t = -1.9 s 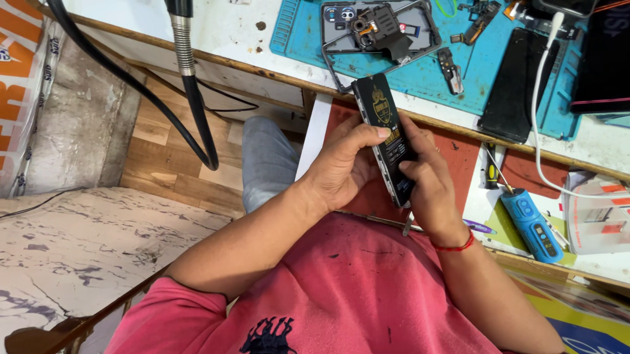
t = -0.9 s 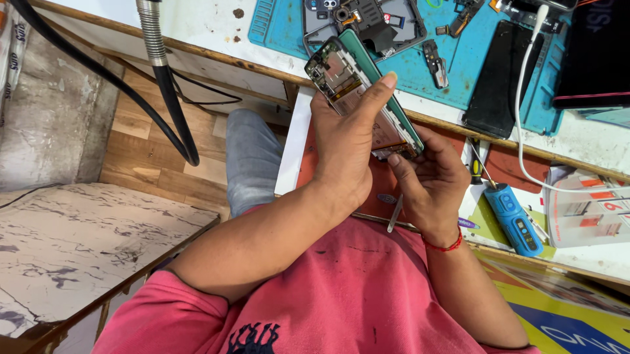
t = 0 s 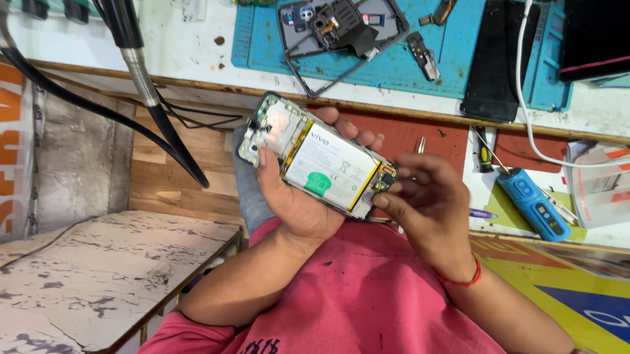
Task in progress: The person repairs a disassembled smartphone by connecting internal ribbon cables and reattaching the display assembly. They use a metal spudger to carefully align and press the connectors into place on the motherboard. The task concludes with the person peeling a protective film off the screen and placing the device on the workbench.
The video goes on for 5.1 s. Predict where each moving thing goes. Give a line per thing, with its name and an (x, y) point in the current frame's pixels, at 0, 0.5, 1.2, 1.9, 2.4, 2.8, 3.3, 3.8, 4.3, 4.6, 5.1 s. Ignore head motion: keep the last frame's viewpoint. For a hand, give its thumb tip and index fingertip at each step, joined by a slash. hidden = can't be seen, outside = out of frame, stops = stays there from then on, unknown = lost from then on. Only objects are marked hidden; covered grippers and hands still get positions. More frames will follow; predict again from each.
opened Vivo smartphone with display assembly: (317, 157) (320, 178) (326, 174) (334, 179) (340, 172) (338, 170) (338, 170) (346, 170) (330, 156) (331, 155) (339, 157)
left hand: (258, 149)/(331, 127) (276, 206)/(349, 146) (269, 197)/(353, 144) (295, 213)/(369, 148) (274, 168)/(375, 142) (273, 174)/(365, 139) (284, 173)/(369, 144) (263, 167)/(364, 139) (274, 133)/(355, 116) (284, 146)/(359, 120) (317, 143)/(351, 113)
right hand: (385, 201)/(400, 165) (389, 205)/(402, 182) (410, 200)/(412, 177) (413, 199)/(420, 193) (416, 212)/(427, 212) (422, 201)/(426, 192) (405, 202)/(421, 196) (426, 198)/(429, 201) (370, 235)/(438, 165) (364, 237)/(435, 165) (399, 203)/(403, 169)

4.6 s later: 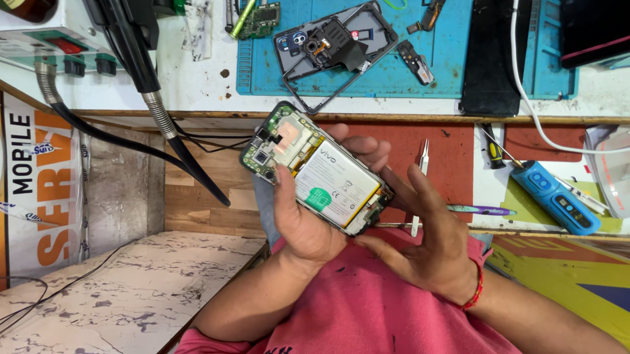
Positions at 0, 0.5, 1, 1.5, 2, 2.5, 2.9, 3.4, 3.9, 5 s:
opened Vivo smartphone with display assembly: (317, 169) (330, 169) (326, 175) (321, 187) (380, 167) (408, 217) (412, 223) (408, 226) (406, 227) (406, 231)
left hand: (270, 166)/(338, 133) (303, 158)/(336, 126) (327, 171)/(324, 120) (315, 189)/(320, 136) (265, 217)/(363, 140) (396, 222)/(419, 201) (409, 205)/(420, 198) (411, 211)/(417, 202) (409, 211)/(415, 204) (397, 194)/(406, 213)
right hand: (362, 244)/(417, 168) (395, 207)/(397, 173) (384, 211)/(391, 169) (403, 205)/(416, 170) (452, 142)/(466, 108) (446, 175)/(449, 148) (434, 180)/(463, 162) (423, 186)/(435, 170) (423, 186)/(440, 171) (427, 191)/(419, 162)

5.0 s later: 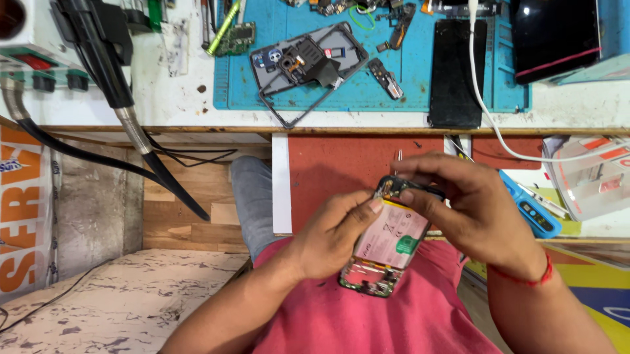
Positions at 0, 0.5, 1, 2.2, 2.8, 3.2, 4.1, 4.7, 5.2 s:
opened Vivo smartphone with display assembly: (389, 237) (386, 231) (327, 191) (332, 193) (313, 182) (316, 188) (326, 193) stops
left hand: (379, 201)/(388, 219) (386, 233)/(381, 222) (273, 232)/(306, 138) (338, 194)/(348, 151) (296, 167)/(322, 135) (295, 172)/(327, 139) (314, 178)/(343, 145) (318, 179)/(347, 147) (316, 175)/(351, 147)
right hand: (407, 197)/(398, 169) (407, 193)/(391, 165) (398, 196)/(403, 173) (381, 206)/(389, 200) (399, 219)/(402, 210) (390, 225)/(392, 214) (385, 232)/(392, 232) (381, 247)/(387, 235) (386, 239)/(384, 229)

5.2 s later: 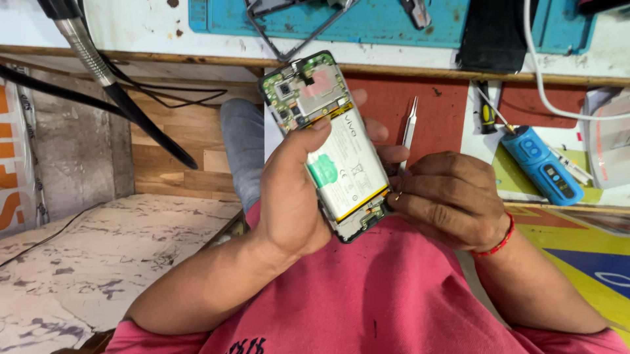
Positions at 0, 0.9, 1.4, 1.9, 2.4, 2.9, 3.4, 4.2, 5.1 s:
opened Vivo smartphone with display assembly: (330, 148) (323, 148) (323, 145) (309, 151) (327, 153) (315, 146) (378, 187) (393, 210) (395, 213)
left hand: (319, 127)/(364, 95) (301, 128)/(353, 89) (300, 126)/(349, 86) (301, 158)/(336, 92) (308, 150)/(359, 101) (292, 139)/(334, 93) (319, 265)/(342, 178) (371, 166)/(383, 161) (378, 171)/(388, 164)
right hand: (395, 207)/(395, 195) (392, 206)/(400, 199) (393, 206)/(400, 205) (421, 178)/(407, 155) (384, 166)/(376, 155) (397, 173)/(388, 157) (448, 149)/(453, 114) (406, 173)/(409, 151) (425, 165)/(432, 149)

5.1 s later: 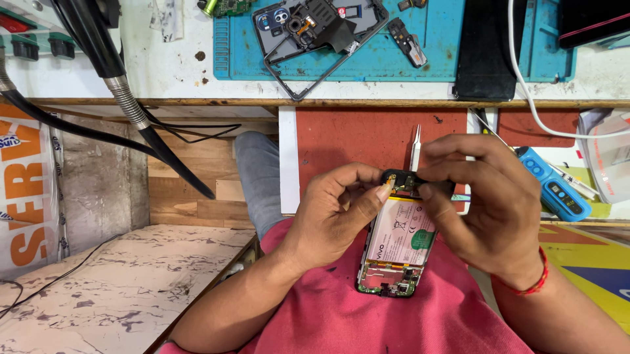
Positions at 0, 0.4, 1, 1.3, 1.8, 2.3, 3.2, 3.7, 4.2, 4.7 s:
opened Vivo smartphone with display assembly: (402, 234) (397, 235) (395, 241) (395, 239) (396, 240) (404, 237) (402, 238) (405, 238) (409, 247) (404, 239)
left hand: (383, 194)/(392, 186) (386, 195)/(389, 195) (399, 202)/(396, 198) (399, 201)/(399, 198) (403, 206)/(401, 200) (397, 203)/(391, 197) (399, 205)/(393, 198) (402, 207)/(395, 200) (410, 220)/(403, 212) (392, 206)/(393, 210)
right hand: (427, 187)/(432, 172) (414, 195)/(436, 182) (411, 210)/(404, 192) (414, 205)/(418, 202) (411, 208)/(420, 203) (453, 190)/(458, 156) (435, 191)/(435, 168) (423, 202)/(429, 170) (429, 212)/(456, 178) (427, 204)/(439, 171)

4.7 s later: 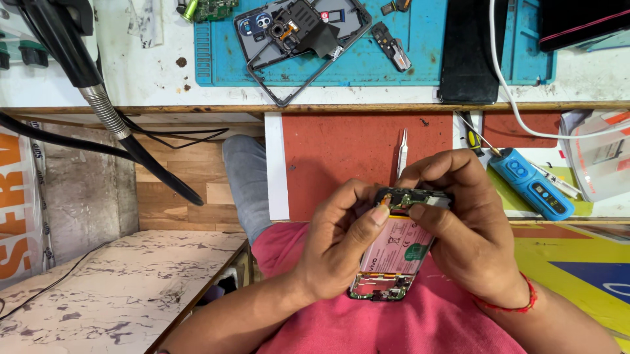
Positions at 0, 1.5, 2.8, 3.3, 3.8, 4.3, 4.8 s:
left hand: (384, 212)/(385, 217) (378, 210)/(368, 221) (387, 218)/(378, 214) (400, 227)/(392, 222) (389, 231)/(389, 196) (396, 231)/(390, 205) (378, 201)/(380, 205)
right hand: (419, 209)/(430, 177) (411, 212)/(427, 170) (409, 215)/(428, 184) (420, 215)/(453, 195) (421, 210)/(443, 185) (450, 207)/(458, 181) (428, 211)/(476, 181)

